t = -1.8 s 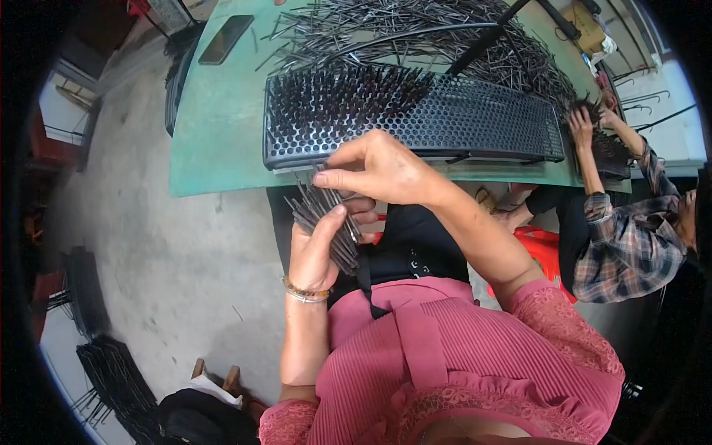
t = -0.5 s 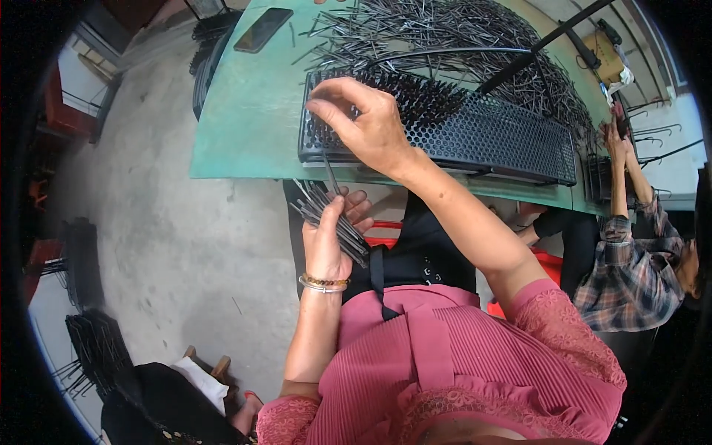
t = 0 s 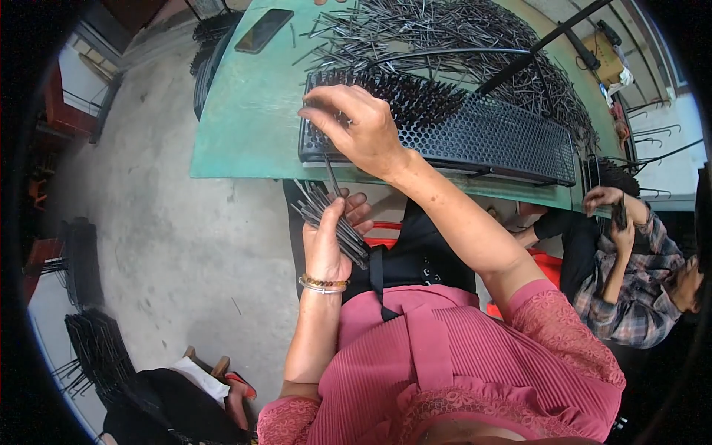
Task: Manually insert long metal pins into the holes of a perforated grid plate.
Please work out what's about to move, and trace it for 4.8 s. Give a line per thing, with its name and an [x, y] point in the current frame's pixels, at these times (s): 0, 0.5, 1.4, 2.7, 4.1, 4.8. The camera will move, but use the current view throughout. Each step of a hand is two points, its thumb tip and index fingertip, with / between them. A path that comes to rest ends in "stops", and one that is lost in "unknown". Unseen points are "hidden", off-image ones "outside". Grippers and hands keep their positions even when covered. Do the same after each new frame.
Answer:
bundle of long metal pins: [332, 222] [331, 223] [339, 221] [335, 222] [351, 216] [355, 217]
left hand: [337, 199]/[342, 193] [337, 200]/[342, 194] [347, 199]/[355, 194] [341, 199]/[351, 195] [364, 207]/[364, 193] [379, 205]/[372, 200]
right hand: [308, 115]/[312, 98] [307, 129]/[309, 112] [310, 120]/[307, 111] [316, 133]/[313, 120] [339, 124]/[337, 107] [344, 167]/[343, 162]

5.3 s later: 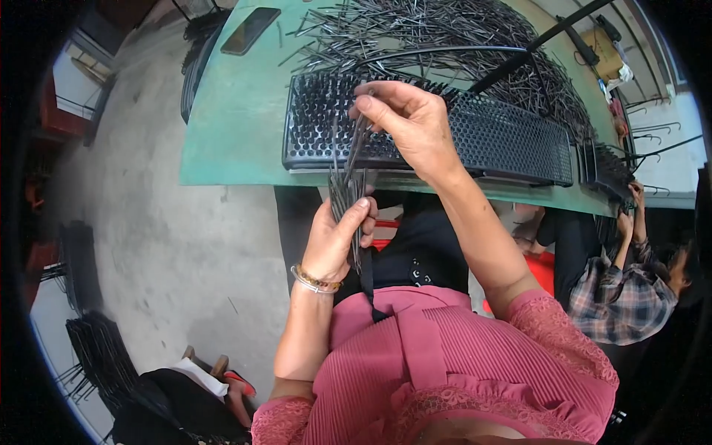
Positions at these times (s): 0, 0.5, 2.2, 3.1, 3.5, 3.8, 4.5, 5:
bundle of long metal pins: [349, 211] [342, 215] [369, 220] [353, 228] [353, 229] [347, 227] [344, 222] [347, 221]
few long metal pins: [358, 138] [357, 152] hidden hidden hidden hidden hidden hidden
left hand: [366, 199]/[368, 191] [341, 193]/[355, 184] [374, 213]/[379, 215] [367, 222]/[373, 210] [367, 220]/[372, 216] [360, 214]/[366, 209] [353, 206]/[361, 199] [362, 209]/[368, 204]
right hand: [364, 102]/[357, 93] [368, 111]/[357, 108] [363, 169]/[362, 174] [346, 123]/[343, 108] [341, 131]/[337, 116] [354, 144]/[352, 132] [389, 101]/[382, 98] [379, 116]/[383, 103]

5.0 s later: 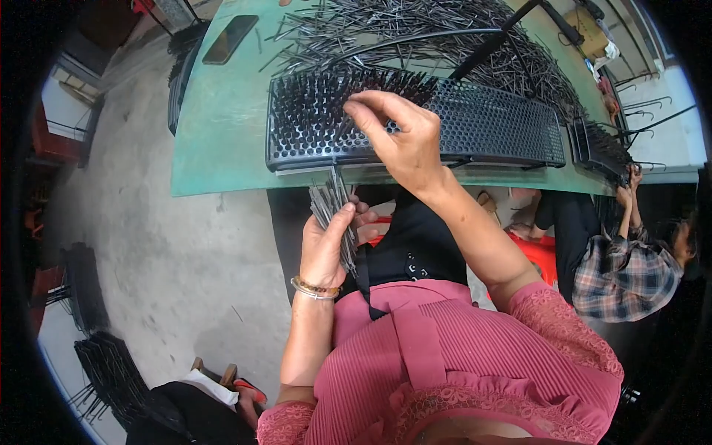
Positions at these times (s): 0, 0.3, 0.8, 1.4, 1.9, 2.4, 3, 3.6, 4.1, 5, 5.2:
bundle of long metal pins: [336, 219] [336, 220] [341, 219] [366, 208] [369, 210] [370, 211] [368, 212] [368, 210] [367, 219] stops
few long metal pins: hidden hidden hidden [399, 137] [383, 106] [381, 109] hidden hidden hidden hidden hidden
few long metal pins: hidden hidden hidden hidden hidden hidden hidden hidden [379, 185] [379, 111] [379, 112]
left hand: [349, 206]/[355, 200] [349, 206]/[355, 201] [355, 205]/[363, 201] [385, 190]/[390, 186] [385, 196]/[386, 186] [384, 196]/[386, 187] [384, 197]/[385, 189] [385, 193]/[393, 186] [381, 199]/[389, 189] [372, 197]/[380, 189] [374, 198]/[383, 189]
right hand: [356, 111]/[358, 98] [347, 129]/[349, 118] [352, 137]/[351, 127] [415, 113]/[408, 108] [394, 98]/[394, 86] [390, 107]/[392, 92] [382, 118]/[380, 101] [381, 177]/[377, 169] [380, 177]/[376, 183] [387, 106]/[384, 93] [388, 107]/[386, 94]

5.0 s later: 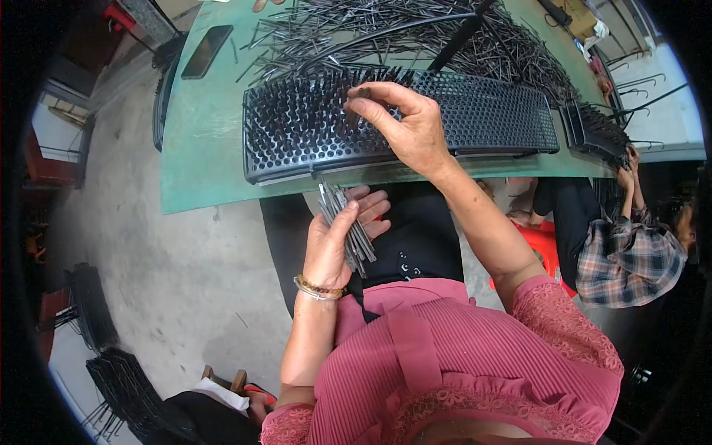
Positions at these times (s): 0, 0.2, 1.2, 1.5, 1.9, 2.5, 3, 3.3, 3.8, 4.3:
left hand: [353, 200]/[363, 190] [355, 201]/[366, 190] [359, 202]/[369, 192] [359, 203]/[369, 192] [362, 205]/[372, 193] [350, 200]/[366, 192] [354, 201]/[370, 192] [361, 205]/[369, 192] [362, 208]/[375, 198] [355, 210]/[364, 195]
right hand: [358, 105]/[356, 92] [360, 107]/[357, 93] [359, 123]/[361, 101] [353, 130]/[348, 112] [345, 131]/[339, 113] [357, 122]/[351, 107] [355, 126]/[353, 111] [350, 123]/[349, 109] [354, 127]/[354, 110] [345, 182]/[348, 185]

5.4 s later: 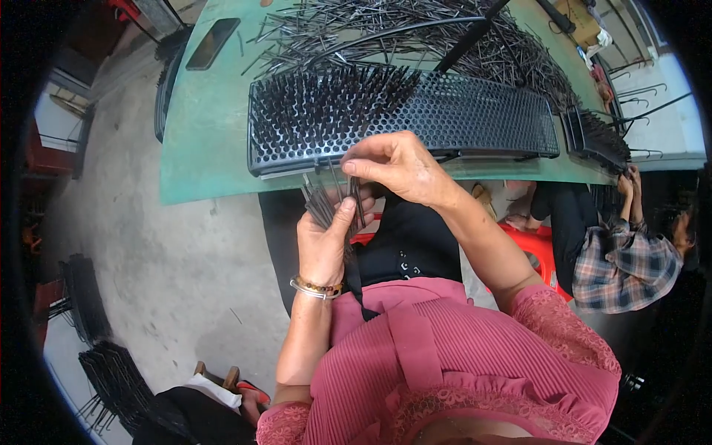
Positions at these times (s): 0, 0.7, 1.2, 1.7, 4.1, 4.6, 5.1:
bundle of long metal pins: [333, 216] [328, 221] [336, 222] [363, 227] hidden [383, 211] [383, 215]
left hand: [351, 199]/[355, 187] [335, 196]/[348, 190] [350, 198]/[360, 191] [385, 210]/[397, 212] unknown
right hand: [350, 168]/[347, 164] [352, 111]/[353, 100] [345, 134]/[345, 122] [365, 199]/[361, 198] [386, 113]/[379, 98] [392, 113]/[387, 95] [392, 163]/[389, 172]

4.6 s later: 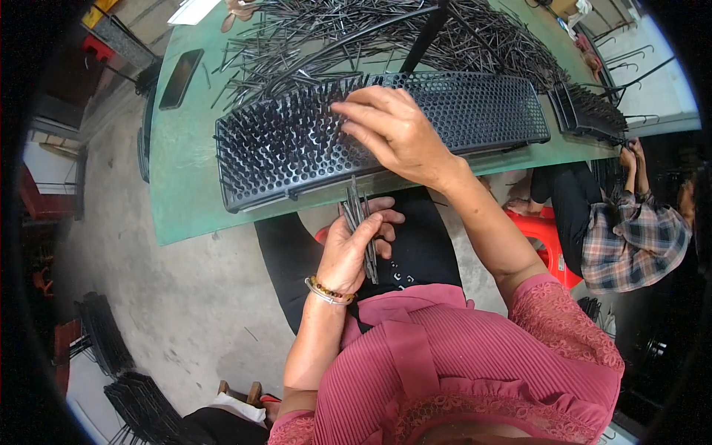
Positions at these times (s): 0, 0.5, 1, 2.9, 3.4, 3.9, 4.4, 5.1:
bundle of long metal pins: [360, 230] [360, 236] [351, 239] [351, 238] [353, 242] [340, 237] [340, 233] [341, 229]
few long metal pins: hidden hidden hidden hidden hidden [349, 206] [350, 205] [359, 120]
left hand: [379, 213]/[389, 201] [379, 218]/[388, 213] [366, 218]/[376, 205] [359, 216]/[377, 207] [360, 218]/[378, 212] [335, 206]/[362, 207] [331, 205]/[345, 203] [345, 207]/[350, 199]
right hand: [352, 131]/[343, 113] [359, 184]/[360, 191] [352, 128]/[350, 117] [350, 158]/[347, 143] [351, 204]/[351, 208] [350, 186]/[351, 188] [349, 176]/[347, 180] [363, 117]/[362, 111]

